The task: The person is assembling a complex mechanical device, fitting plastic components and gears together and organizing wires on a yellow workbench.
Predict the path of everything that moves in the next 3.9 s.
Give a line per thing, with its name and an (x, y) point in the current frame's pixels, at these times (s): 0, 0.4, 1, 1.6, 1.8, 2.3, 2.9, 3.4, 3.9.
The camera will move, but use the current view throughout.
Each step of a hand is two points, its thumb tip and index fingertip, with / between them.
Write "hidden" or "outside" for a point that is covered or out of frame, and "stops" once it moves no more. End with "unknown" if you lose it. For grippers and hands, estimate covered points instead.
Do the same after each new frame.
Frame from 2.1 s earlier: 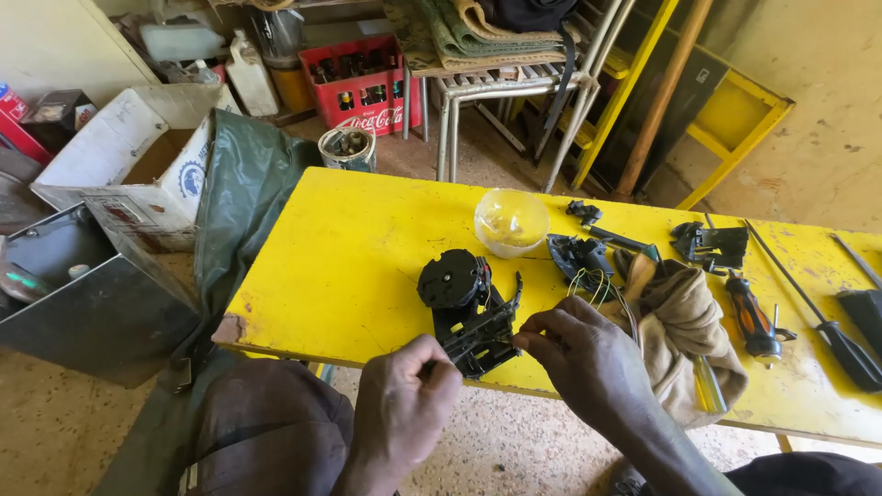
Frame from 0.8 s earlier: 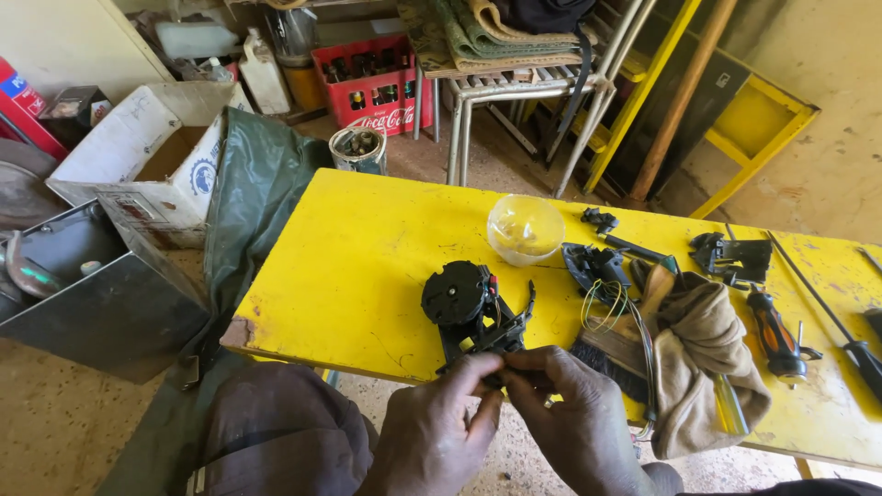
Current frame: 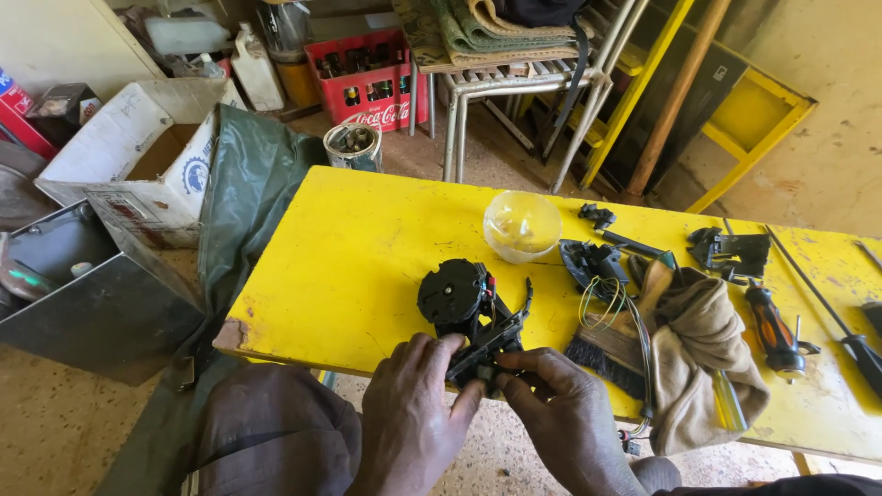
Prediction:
black plastic mechanism with round motor and hinged frame: (469, 318) (473, 318) (475, 322) (480, 318) (486, 321) (487, 331) (472, 331) (463, 318) (480, 321)
black wire harness with grommet and connectors: (485, 375) hidden hidden hidden (467, 308) (477, 285) (541, 330) (432, 270) (493, 300)
left hand: (481, 385)/(461, 341) (478, 371)/(463, 357) (469, 338)/(478, 332) (484, 338)/(500, 327) (459, 302)/(463, 293) (462, 278)/(465, 267) (455, 258)/(456, 251) (420, 273)/(408, 261) (461, 314)/(461, 303)
right hand: (498, 384)/(496, 364) (493, 377)/(493, 354) (511, 344)/(535, 378) (510, 352)/(525, 375) (512, 383)/(509, 361) (536, 374)/(553, 358) (551, 337)/(551, 334) (510, 334)/(519, 315) (537, 292)/(538, 274)

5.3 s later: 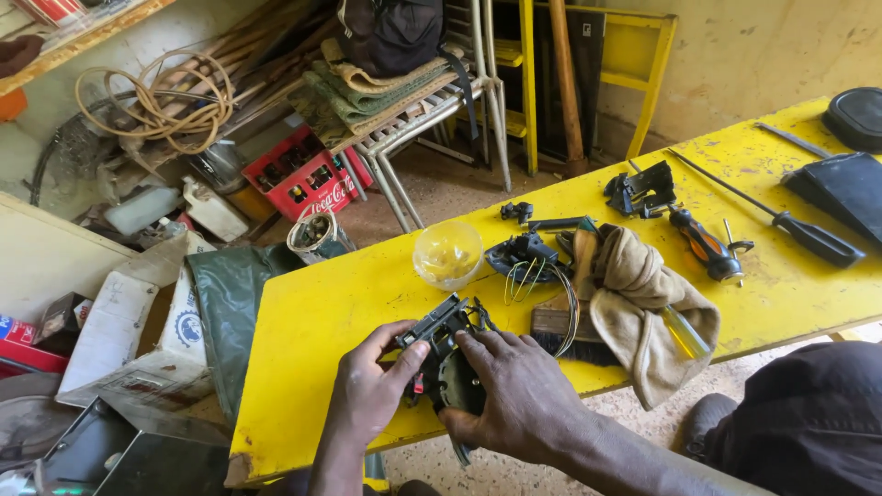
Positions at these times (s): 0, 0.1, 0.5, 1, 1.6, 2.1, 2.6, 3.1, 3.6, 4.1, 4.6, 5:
black plastic mechanism with round motor and hinged frame: (446, 361) (447, 363) (446, 359) (447, 365) (446, 367) (450, 378) (450, 379) (454, 382) (457, 382) (471, 382) stops
left hand: (422, 345)/(417, 325) (421, 344)/(418, 325) (414, 337)/(415, 321) (361, 313)/(383, 319) (400, 365)/(398, 373) (422, 343)/(420, 356) (421, 351)/(430, 357) (417, 349)/(424, 348) (414, 350)/(425, 351) (438, 352)/(446, 340) (438, 344)/(449, 341) (440, 348)/(447, 353)
right hand: (443, 417)/(458, 331) (443, 421)/(457, 333) (443, 413)/(454, 328) (451, 434)/(457, 334) (445, 436)/(457, 340) (457, 450)/(456, 351) (460, 448)/(458, 344) (438, 365)/(439, 358) (450, 359)/(454, 363) (464, 352)/(448, 359) (458, 356)/(452, 356) (455, 352)/(454, 350)

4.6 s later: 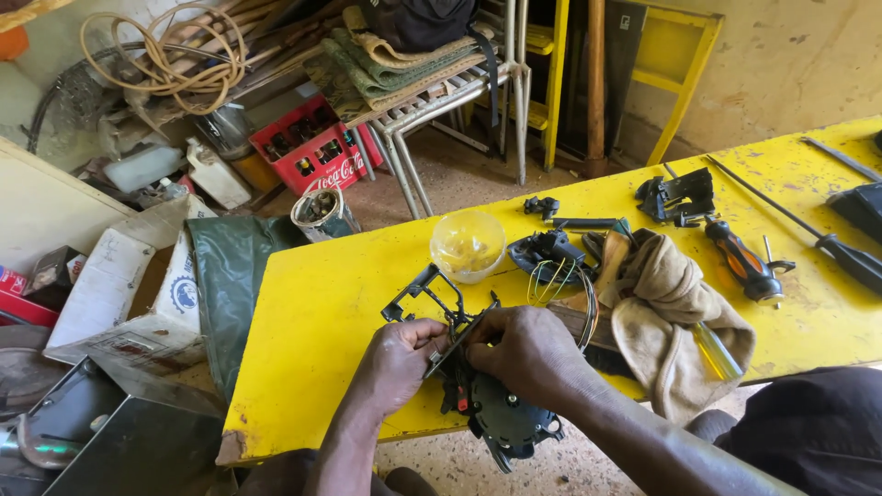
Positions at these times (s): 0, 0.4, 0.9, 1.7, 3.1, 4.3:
black wire harness with grommet and connectors: hidden hidden hidden hidden (493, 339) (508, 325)
left hand: (452, 338)/(463, 336) (453, 343)/(460, 348) (451, 343)/(468, 331) (469, 351)/(479, 352) (461, 337)/(458, 351) (449, 340)/(447, 351)
right hand: (474, 353)/(467, 353) (471, 349)/(468, 346) (476, 345)/(482, 350) (490, 360)/(495, 358) (548, 322)/(526, 281) (558, 313)/(565, 304)

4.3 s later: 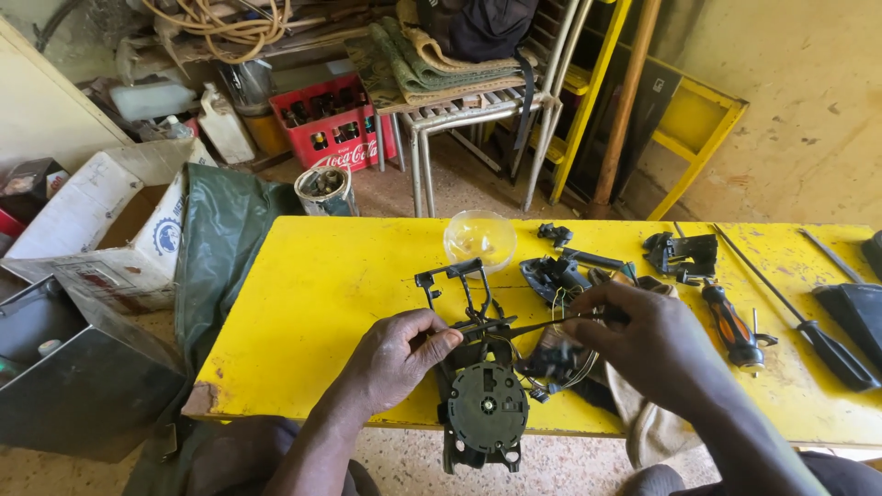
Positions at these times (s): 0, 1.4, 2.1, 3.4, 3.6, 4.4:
black wire harness with grommet and connectors: (549, 327) (526, 357) (504, 351) (515, 350) (514, 353) hidden
left hand: (458, 335)/(450, 346) (464, 356)/(484, 335) (486, 364)/(497, 338) (430, 377)/(436, 352) (446, 392)/(441, 381) (456, 383)/(445, 348)
right hand: (567, 332)/(573, 326) (528, 361)/(524, 359) (503, 358)/(498, 351) (507, 342)/(513, 354) (509, 342)/(513, 345) (484, 357)/(482, 361)

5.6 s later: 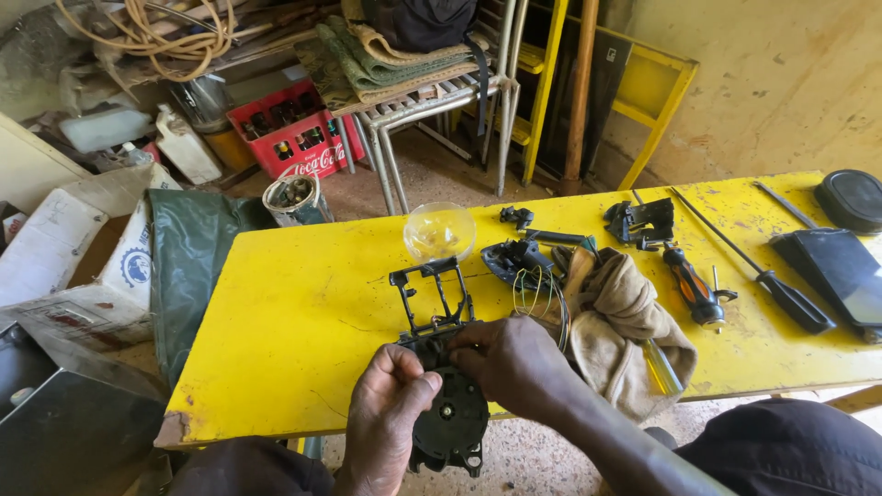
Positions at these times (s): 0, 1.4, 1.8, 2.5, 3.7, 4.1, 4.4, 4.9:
black wire harness with grommet and connectors: hidden (478, 307) (449, 328) (442, 355) (423, 349) (420, 347) stops
left hand: (432, 376)/(418, 377) (437, 366)/(436, 364) (429, 366)/(429, 367) (418, 365)/(417, 364) (430, 363)/(434, 381) (405, 355)/(432, 371) (404, 353)/(431, 372) (414, 356)/(430, 351)
right hand: (456, 355)/(450, 361) (498, 287)/(502, 302) (453, 297)/(425, 291) (461, 341)/(466, 346) (456, 380)/(441, 364) (444, 372)/(438, 368) (449, 363)/(454, 374) (452, 378)/(444, 367)

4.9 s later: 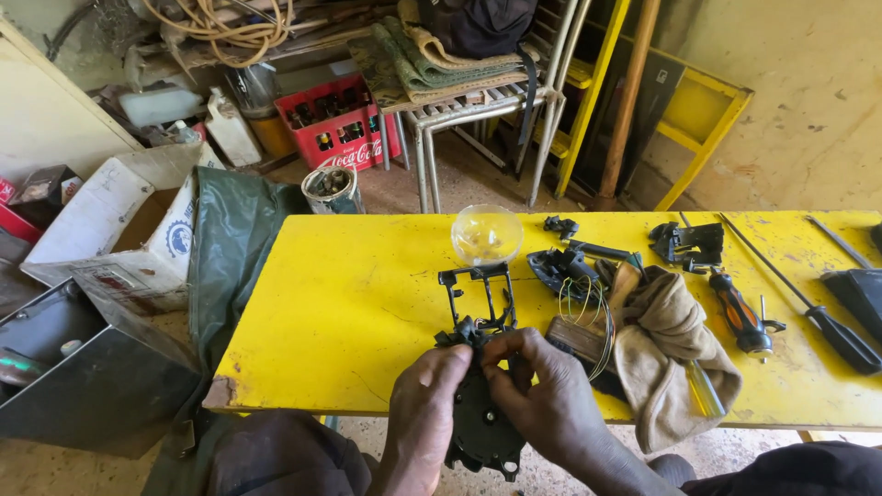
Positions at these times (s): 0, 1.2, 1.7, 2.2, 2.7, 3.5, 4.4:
black plastic mechanism with round motor and hinged frame: (480, 386) (495, 383) (495, 388) (497, 387) (496, 389) (490, 394) (486, 401)
black wire harness with grommet and connectors: (466, 336) (458, 347) (455, 356) (469, 361) (475, 358) (474, 361) (458, 337)
left hand: (463, 350)/(473, 347) (461, 374)/(470, 362) (472, 378)/(470, 386) (457, 386)/(477, 376) (472, 378)/(471, 363) (467, 363)/(476, 358) (451, 364)/(464, 346)
right hand: (495, 376)/(489, 364) (504, 358)/(486, 361) (488, 360)/(488, 368) (491, 354)/(490, 361) (489, 358)/(495, 373) (491, 378)/(477, 381) (467, 357)/(445, 347)

